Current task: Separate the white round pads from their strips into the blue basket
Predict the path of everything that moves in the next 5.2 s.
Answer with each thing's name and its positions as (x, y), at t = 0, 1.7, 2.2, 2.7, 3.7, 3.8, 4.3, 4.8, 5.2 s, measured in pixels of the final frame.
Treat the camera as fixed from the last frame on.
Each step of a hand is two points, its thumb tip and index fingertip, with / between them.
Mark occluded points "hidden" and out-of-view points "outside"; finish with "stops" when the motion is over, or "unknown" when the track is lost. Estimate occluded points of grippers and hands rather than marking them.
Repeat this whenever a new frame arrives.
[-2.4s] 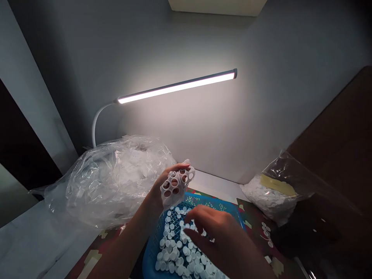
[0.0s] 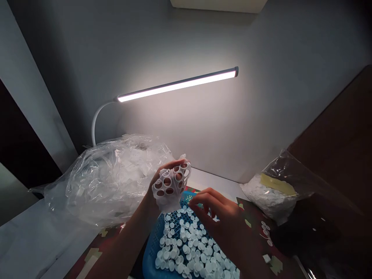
white perforated pad strip: (171, 186) (184, 188) (183, 186) (182, 184) (177, 190) (177, 190) (172, 186) (181, 191) (191, 199)
right hand: (195, 206)/(191, 209) (190, 201)/(188, 204) (191, 231)/(189, 236) (184, 208)/(183, 207) (188, 223)/(190, 249) (188, 220)/(188, 241) (182, 222)/(182, 246) (195, 214)/(202, 236) (208, 201)/(213, 197)

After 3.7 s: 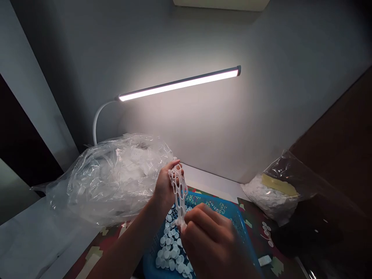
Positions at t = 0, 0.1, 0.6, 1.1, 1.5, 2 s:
white perforated pad strip: (178, 190) (178, 190) (173, 186) (182, 191) (192, 199) (194, 206)
right hand: (189, 223)/(191, 249) (189, 220)/(189, 241) (183, 222)/(183, 246) (196, 214)/(204, 236) (209, 201)/(215, 197) (214, 210)/(231, 215)

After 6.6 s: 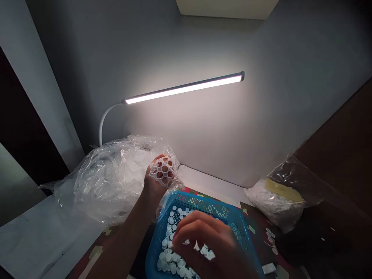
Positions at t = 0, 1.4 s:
right hand: (178, 252)/(175, 255) (190, 223)/(189, 233)

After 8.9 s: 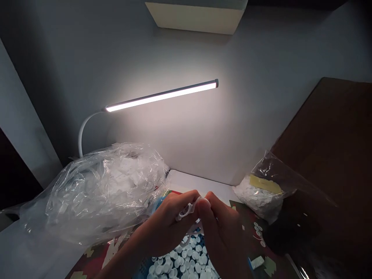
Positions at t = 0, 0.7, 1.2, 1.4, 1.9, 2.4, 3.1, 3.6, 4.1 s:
white perforated pad strip: (189, 211) (193, 211) (184, 211) (187, 211) (157, 204) (180, 219) (158, 201) (184, 210) (174, 201)
left hand: (204, 209)/(205, 221) (196, 194)/(192, 210) (193, 190)/(186, 204) (200, 196)/(196, 209) (175, 182)/(167, 194) (189, 190)/(182, 201) (174, 179)/(166, 191) (191, 186)/(181, 198) (184, 186)/(171, 190)
right hand: (200, 201)/(210, 227) (214, 189)/(209, 218) (204, 189)/(211, 213) (203, 190)/(205, 214) (217, 185)/(214, 217) (199, 192)/(200, 213) (220, 190)/(220, 215) (198, 196)/(198, 214) (227, 183)/(226, 204)

